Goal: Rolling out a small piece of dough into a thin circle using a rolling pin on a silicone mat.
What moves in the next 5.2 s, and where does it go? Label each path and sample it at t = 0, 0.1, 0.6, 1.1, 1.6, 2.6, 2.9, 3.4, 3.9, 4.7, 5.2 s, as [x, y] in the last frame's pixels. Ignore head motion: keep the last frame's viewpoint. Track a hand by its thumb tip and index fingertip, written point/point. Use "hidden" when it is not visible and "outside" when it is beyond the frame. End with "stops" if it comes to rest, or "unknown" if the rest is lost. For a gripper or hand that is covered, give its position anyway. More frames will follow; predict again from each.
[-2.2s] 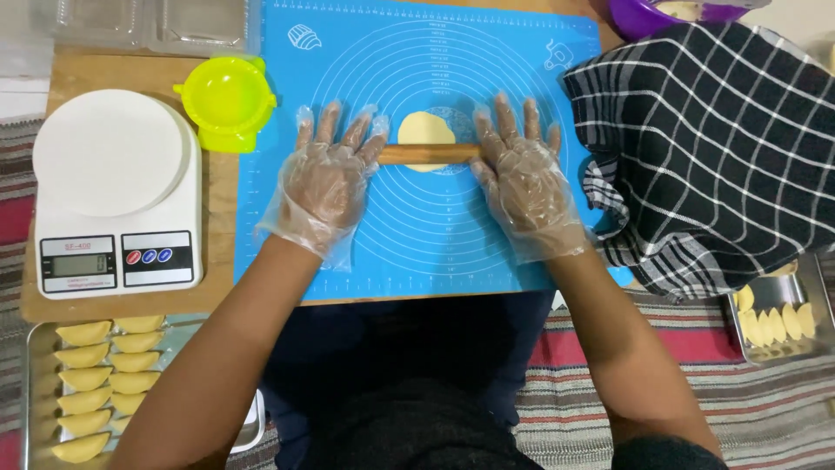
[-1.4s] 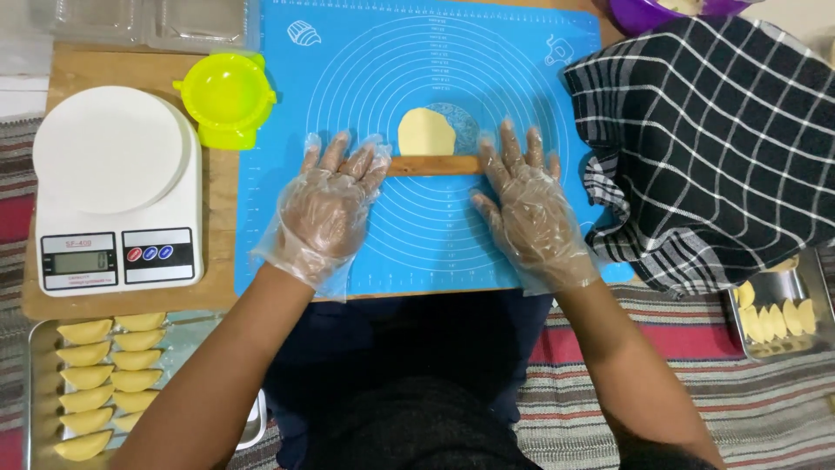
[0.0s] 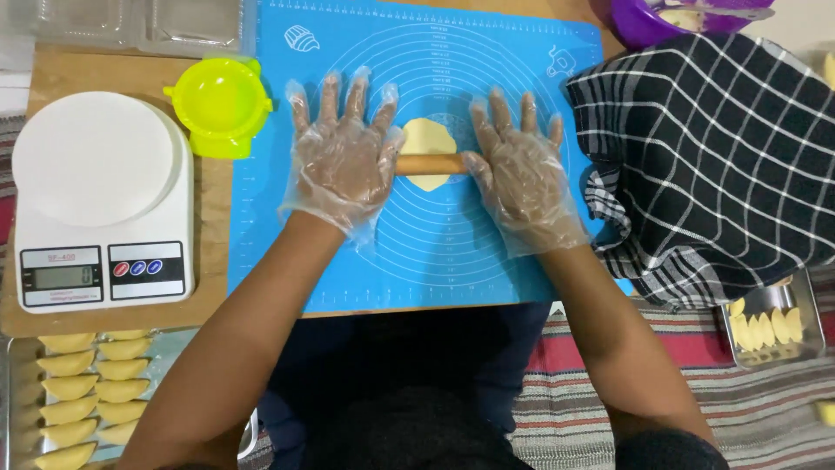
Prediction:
wooden rolling pin: [431, 164] [430, 161] [430, 145] [428, 135] [427, 122] [431, 80] [433, 93] [431, 126] [427, 144] [427, 168] [435, 183]
left hand: [402, 134]/[392, 89] [402, 125]/[392, 81] [401, 95]/[386, 47] [403, 79]/[388, 31] [398, 62]/[382, 8] [399, 79]/[394, 59] [382, 101]/[372, 83] [397, 92]/[379, 65] [399, 124]/[396, 80] [394, 185]/[397, 138] [391, 211]/[397, 165]
right hand: [465, 152]/[476, 103] [467, 144]/[478, 94] [466, 111]/[477, 75] [463, 101]/[473, 61] [453, 83]/[471, 38] [466, 89]/[468, 59] [479, 103]/[480, 82] [463, 79]/[479, 45] [460, 116]/[473, 77] [464, 165]/[477, 121] [462, 199]/[481, 143]

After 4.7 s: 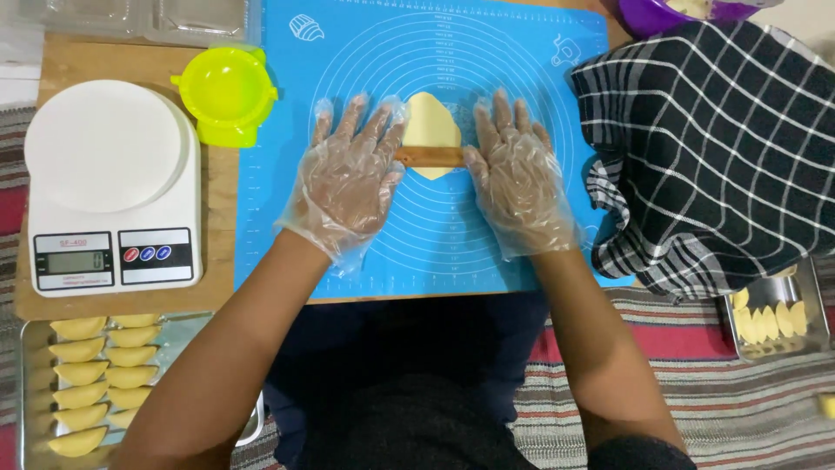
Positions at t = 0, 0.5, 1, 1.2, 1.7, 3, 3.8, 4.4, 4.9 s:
wooden rolling pin: [431, 157] [438, 172] [438, 186] [444, 186] [437, 144] [445, 75] [531, 50] [560, 58] [569, 67]
flat piece of pale dough: [431, 136] [431, 136] [431, 136] [431, 136] [431, 136] [431, 136] [435, 135] [436, 143] [447, 141]
left hand: [397, 174]/[400, 127] [395, 200]/[401, 153] [386, 202]/[393, 174] [399, 176]/[383, 173] [404, 133]/[392, 92] [406, 1]/outside [419, 111]/[411, 77] [423, 91]/[423, 94] [435, 100]/[440, 112]
right hand: [467, 153]/[480, 110] [465, 188]/[484, 132] [482, 211]/[485, 166] [484, 200]/[494, 172] [469, 148]/[477, 105] outside [555, 98]/[561, 65] [558, 109]/[568, 63] [460, 156]/[480, 121]

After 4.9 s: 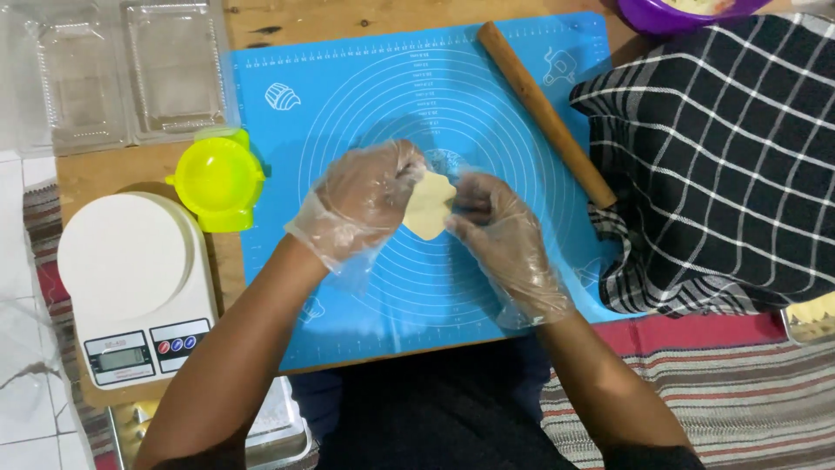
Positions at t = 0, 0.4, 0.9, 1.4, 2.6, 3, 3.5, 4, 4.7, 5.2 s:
wooden rolling pin: [547, 115] [547, 115] [536, 112] [507, 111] [420, 201] [417, 216] [421, 226] [421, 187] [410, 206] [413, 221]
left hand: [408, 171]/[416, 179] [389, 172]/[401, 168] [374, 199]/[367, 181] [373, 195]/[372, 159] [402, 173]/[401, 122] [398, 202]/[401, 144] [385, 228]/[381, 188] [394, 186]/[381, 158] [381, 200]/[365, 145] [391, 238]/[378, 180]
right hand: [441, 222]/[459, 181] [462, 203]/[476, 185] [505, 156]/[512, 133] [537, 170]/[535, 127] [457, 187]/[464, 139] [451, 214]/[462, 162] [465, 242]/[467, 203] [470, 192]/[471, 165] [451, 171]/[457, 120] [460, 197]/[462, 146]

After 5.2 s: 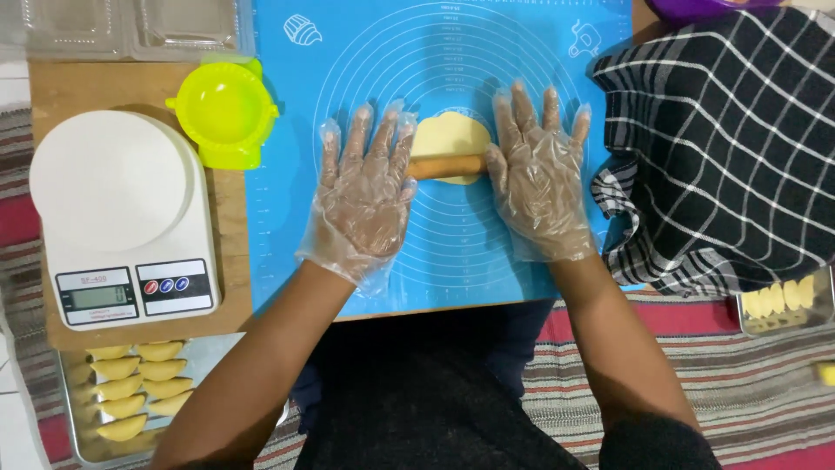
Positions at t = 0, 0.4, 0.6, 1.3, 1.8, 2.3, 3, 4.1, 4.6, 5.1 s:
wooden rolling pin: [447, 166] [450, 174] [453, 179] [447, 138] [448, 164] [453, 166] [464, 152] [458, 156] [456, 176] [460, 166]
left hand: [417, 185]/[412, 121] [411, 203]/[413, 148] [403, 200]/[403, 154] [405, 126]/[384, 75] [419, 195]/[404, 132] [423, 184]/[413, 124] [433, 147]/[444, 92] [427, 147]/[418, 86] [412, 208]/[413, 152] [434, 169]/[416, 121]
right hand: [492, 149]/[500, 96] [488, 171]/[498, 117] [499, 194]/[502, 150] [489, 102]/[500, 68] [495, 139]/[498, 88] [501, 147]/[513, 98] [505, 138]/[519, 95] [500, 141]/[518, 96] [495, 181]/[511, 125] [501, 159]/[517, 112]

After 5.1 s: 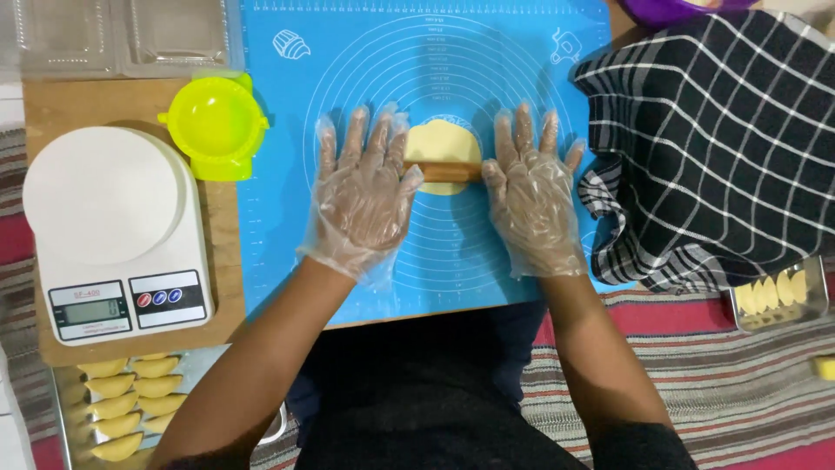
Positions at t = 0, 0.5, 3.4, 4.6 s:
wooden rolling pin: [446, 172] [449, 142] [443, 135] [450, 147]
left hand: [421, 176]/[402, 129] [416, 113]/[399, 57] [398, 84]/[377, 24] [419, 142]/[398, 87]
right hand: [486, 164]/[501, 118] [479, 92]/[489, 44] [484, 86]/[510, 33] [483, 105]/[495, 55]

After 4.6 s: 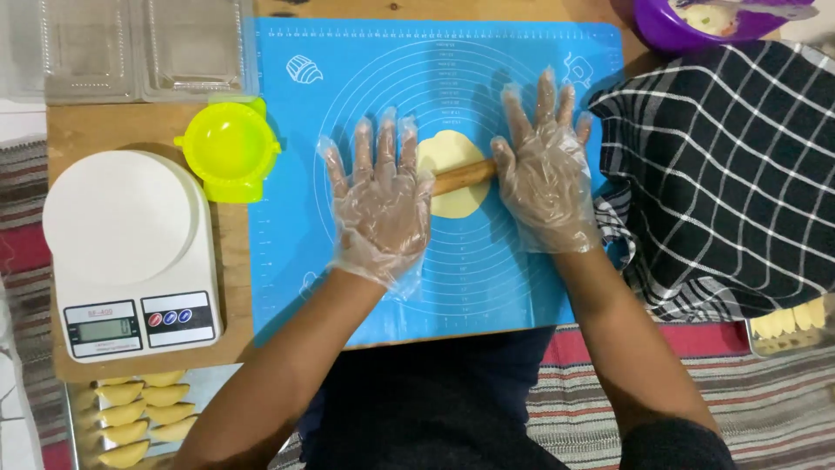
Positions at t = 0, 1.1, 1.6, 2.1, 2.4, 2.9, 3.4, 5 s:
wooden rolling pin: [461, 178] [438, 140] [441, 129] [443, 130] [442, 128] [448, 160] [457, 131] [462, 176]
left hand: [430, 173]/[410, 119] [390, 95]/[379, 32] [407, 87]/[388, 29] [415, 94]/[396, 27] [413, 83]/[393, 23] [423, 141]/[421, 79] [445, 85]/[439, 25] [429, 192]/[437, 140]
right hand: [495, 138]/[508, 87] [470, 79]/[491, 25] [469, 67]/[490, 20] [478, 70]/[497, 20] [479, 76]/[499, 30] [488, 158]/[503, 125] [496, 88]/[521, 45] [490, 188]/[504, 136]

